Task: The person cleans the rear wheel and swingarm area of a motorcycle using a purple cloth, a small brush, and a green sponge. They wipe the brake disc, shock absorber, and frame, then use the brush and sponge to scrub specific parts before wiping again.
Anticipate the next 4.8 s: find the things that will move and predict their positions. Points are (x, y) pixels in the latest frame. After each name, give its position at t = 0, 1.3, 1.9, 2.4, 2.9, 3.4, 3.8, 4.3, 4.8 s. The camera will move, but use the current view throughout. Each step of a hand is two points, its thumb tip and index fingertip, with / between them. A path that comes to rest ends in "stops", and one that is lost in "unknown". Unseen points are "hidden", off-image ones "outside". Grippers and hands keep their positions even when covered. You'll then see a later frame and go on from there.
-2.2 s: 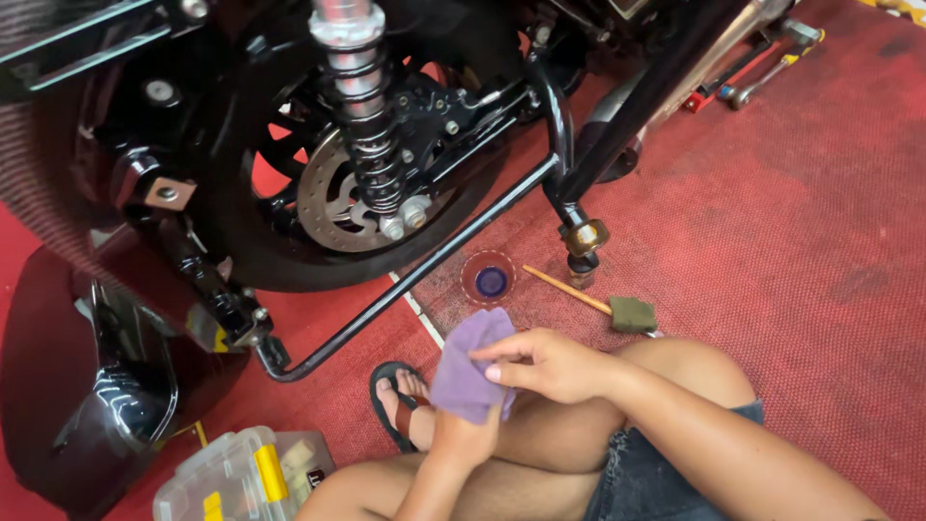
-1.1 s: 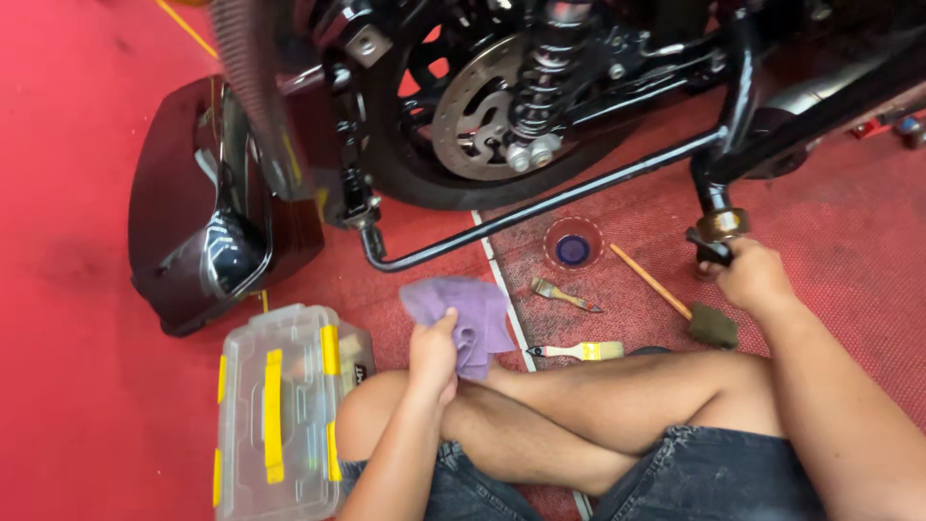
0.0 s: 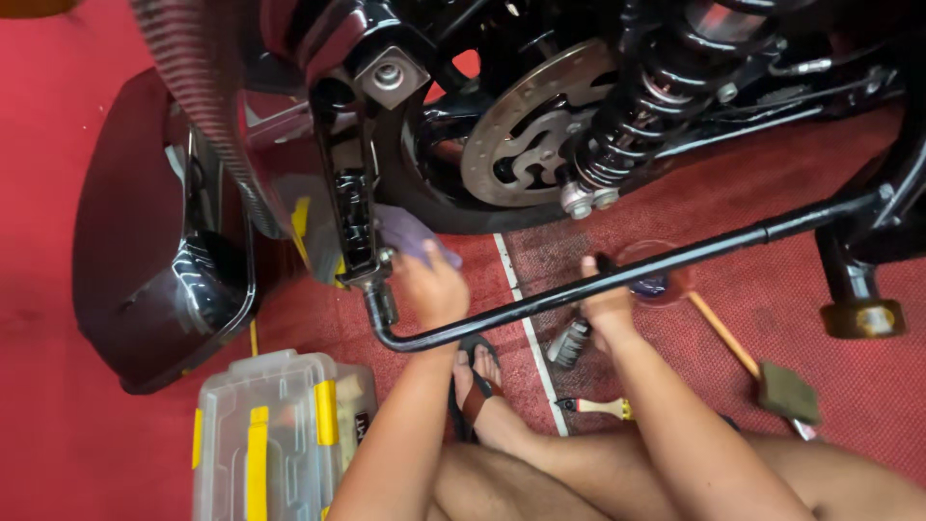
purple cloth: (411, 236) (436, 181) (511, 220) (427, 190) (474, 216) (512, 231) (521, 241) (561, 243) (487, 223)
black spray bottle: (579, 326) (598, 301) (610, 265) (612, 293) (625, 268) (620, 314) stops
left hand: (428, 235)/(406, 225) (482, 237)/(492, 185) (581, 207)/(573, 197) (486, 202)/(479, 172) (534, 243)/(525, 207) (407, 227)/(390, 222) (403, 181)/(363, 182) (420, 196)/(376, 189) (418, 206)/(404, 200)
right hand: (582, 252)/(580, 265) (618, 235)/(610, 238) (633, 227)/(611, 242) (638, 226)/(622, 233) (604, 267)/(614, 261) (444, 240)/(494, 199) (472, 250)/(463, 202) (552, 237)/(593, 219) (507, 218)/(511, 206)

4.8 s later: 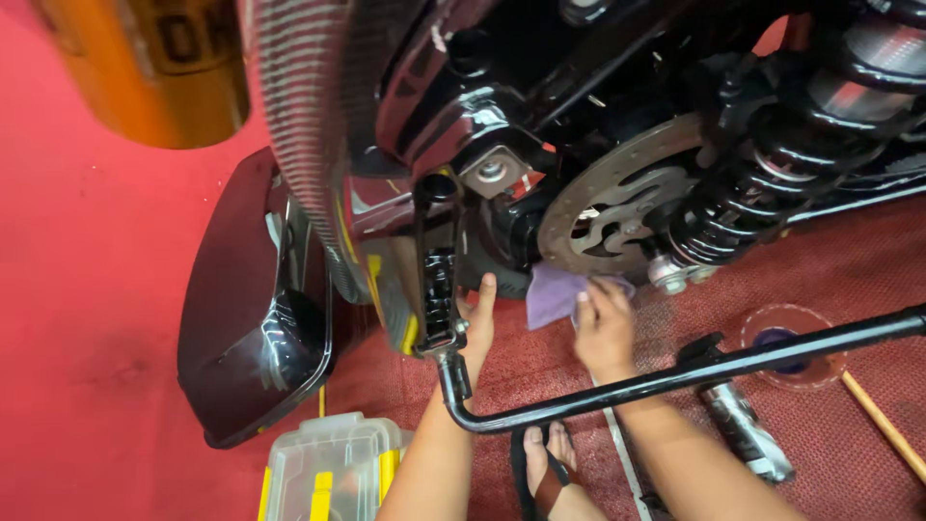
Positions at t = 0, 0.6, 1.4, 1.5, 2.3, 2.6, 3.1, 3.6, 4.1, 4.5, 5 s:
purple cloth: (561, 292) (543, 274) (518, 248) (517, 228) (549, 301) (518, 228) (637, 293) (544, 260) (524, 268) (510, 274) (521, 280)
left hand: (491, 274)/(476, 267) (453, 286)/(444, 263) (467, 255)/(470, 252) (475, 268)/(478, 266) (497, 271)/(476, 258) (464, 257)/(454, 245) (470, 254)/(468, 242) (474, 247)/(480, 239) (496, 261)/(461, 257) (534, 265)/(516, 256) (497, 260)/(476, 252)
right hand: (583, 288)/(587, 275) (496, 239)/(523, 204) (516, 246)/(543, 236) (487, 242)/(515, 213) (535, 295)/(559, 282) (485, 233)/(513, 247) (642, 288)/(664, 274) (492, 286)/(503, 235) (666, 266)/(662, 250) (523, 276)/(527, 255) (527, 294)/(545, 263)

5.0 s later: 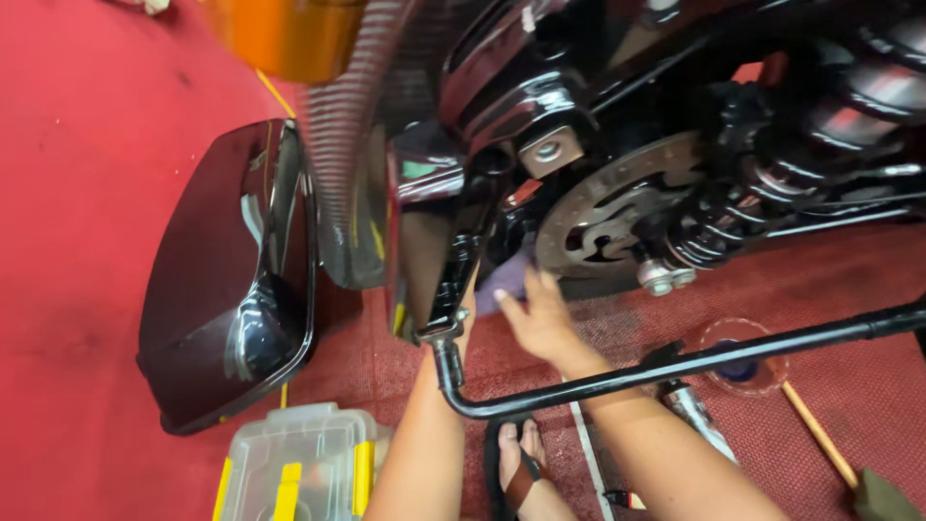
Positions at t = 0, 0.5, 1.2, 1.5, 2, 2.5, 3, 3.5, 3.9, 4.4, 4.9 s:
purple cloth: (505, 281) (514, 241) (602, 300) (572, 300) (515, 295) (618, 293) (535, 288) (511, 257) (525, 272) (532, 266) hidden
motorcycle rear wheel with brake disc: (615, 195) (612, 199) (622, 199) (615, 198) (623, 206) (595, 208) stops
left hand: (486, 259)/(464, 250) (475, 241)/(454, 224) (469, 253)/(441, 245) (479, 253)/(453, 232) (473, 265)/(435, 253) (485, 273)/(475, 267) (498, 296)/(464, 291) (558, 416)/(562, 395) (533, 385)/(508, 357) (535, 373)/(507, 341) (484, 335)/(471, 328)
right hand: (510, 295)/(528, 267) (495, 268)/(503, 219) (623, 293)/(623, 273) (587, 295)/(592, 277) (526, 310)/(526, 270) (646, 288)/(648, 269) (556, 308)/(550, 271) (513, 255)/(536, 239) (525, 252)/(553, 221) (529, 248)/(551, 226) (461, 277)/(478, 233)

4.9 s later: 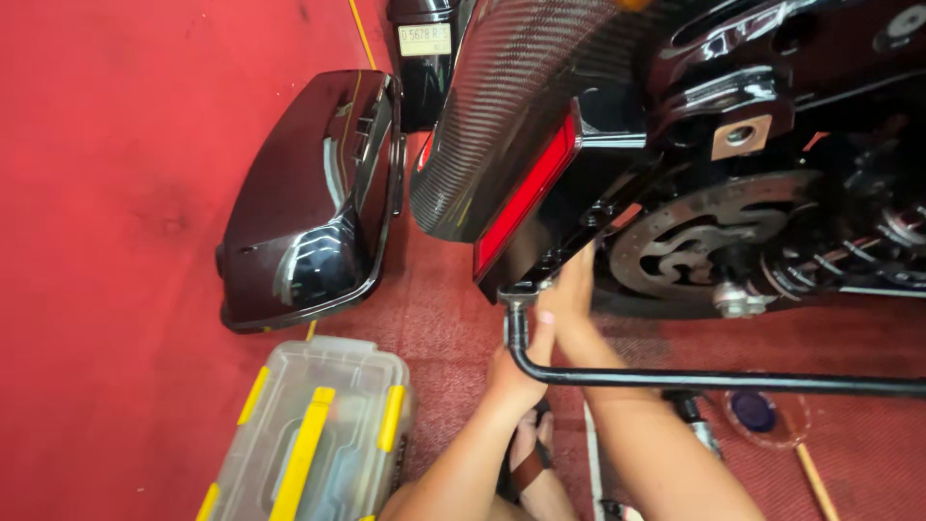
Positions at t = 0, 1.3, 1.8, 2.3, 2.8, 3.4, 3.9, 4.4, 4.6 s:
purple cloth: hidden (583, 267) (585, 272) (566, 296) (598, 272) (589, 297) (579, 324) (686, 449) (659, 440)
left hand: (544, 321)/(526, 313) (598, 388)/(587, 383) (594, 384)/(587, 379) (587, 384)/(583, 372) (578, 381)/(573, 376) (576, 381)/(577, 371) (563, 370)/(567, 352) (623, 403)/(635, 412) (629, 444)/(636, 435)
right hand: (537, 261)/(563, 225) (585, 189)/(595, 152) (593, 207)/(596, 185) (585, 239)/(582, 203) (617, 225)/(621, 205) (620, 206)/(656, 152) (613, 321)/(603, 301) outside/(658, 480) (688, 498)/(666, 457)

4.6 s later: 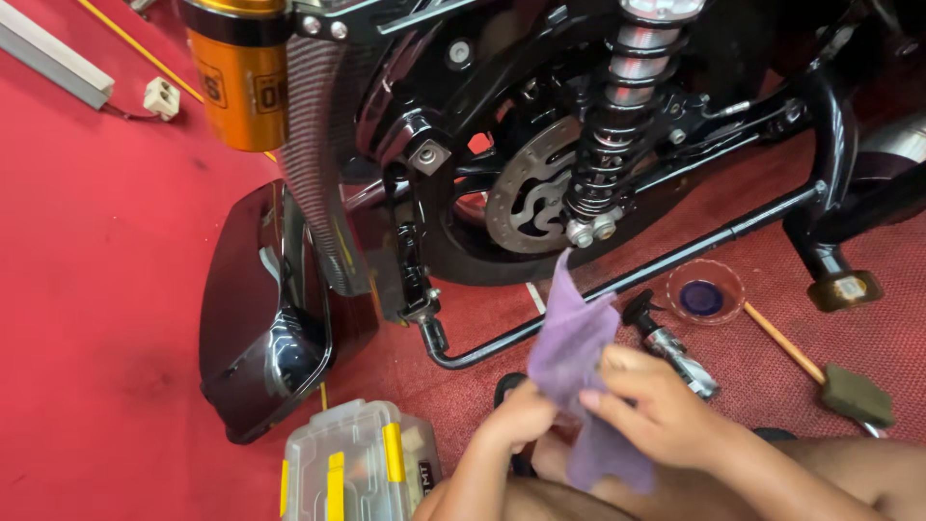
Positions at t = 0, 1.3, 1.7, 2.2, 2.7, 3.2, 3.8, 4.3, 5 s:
purple cloth: (582, 369) (468, 278) (447, 314) (426, 311) (540, 269) (531, 279) (458, 356) (510, 375) (557, 391)
left hand: (577, 382)/(589, 371) (533, 354)/(526, 340) (516, 356)/(522, 349) (458, 347)/(475, 341) (500, 352)/(512, 349) (475, 328)/(497, 328) (450, 345)/(492, 340) (503, 356)/(559, 367) (556, 383)/(539, 367)
right hand: (585, 406)/(566, 382) (463, 266)/(474, 270) (440, 314)/(447, 302) (408, 341)/(411, 313) (548, 299)/(565, 290) (549, 307)/(557, 297) (428, 381)/(463, 357) (550, 450)/(535, 425) (635, 333)/(656, 301)

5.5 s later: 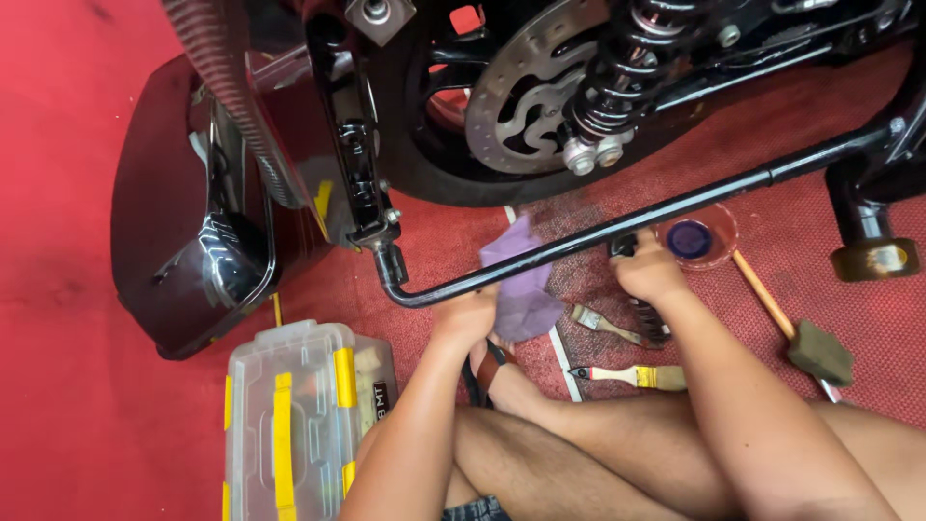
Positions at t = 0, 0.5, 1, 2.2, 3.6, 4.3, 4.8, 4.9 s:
black spray bottle: (642, 295) (606, 271) (642, 242) (660, 230) (635, 247) (665, 232) (600, 270) (635, 247)
motorcycle rear wheel with brake disc: (535, 84) (543, 71) (551, 65) (553, 53) (560, 60) (570, 52) (546, 68) (553, 62)
left hand: (497, 283)/(491, 280) (438, 168)/(367, 176) (428, 113)/(347, 135) (458, 140)/(379, 187) (462, 141)/(382, 174) (434, 120)/(350, 142) (536, 143)/(538, 150) (490, 150)/(428, 187)
right hand: (608, 255)/(635, 231) (608, 205)/(607, 219) (643, 191)/(646, 191) (675, 173)/(681, 174) (639, 178)/(667, 167) (687, 170)/(695, 172) (595, 200)/(610, 188) (638, 179)/(656, 190)

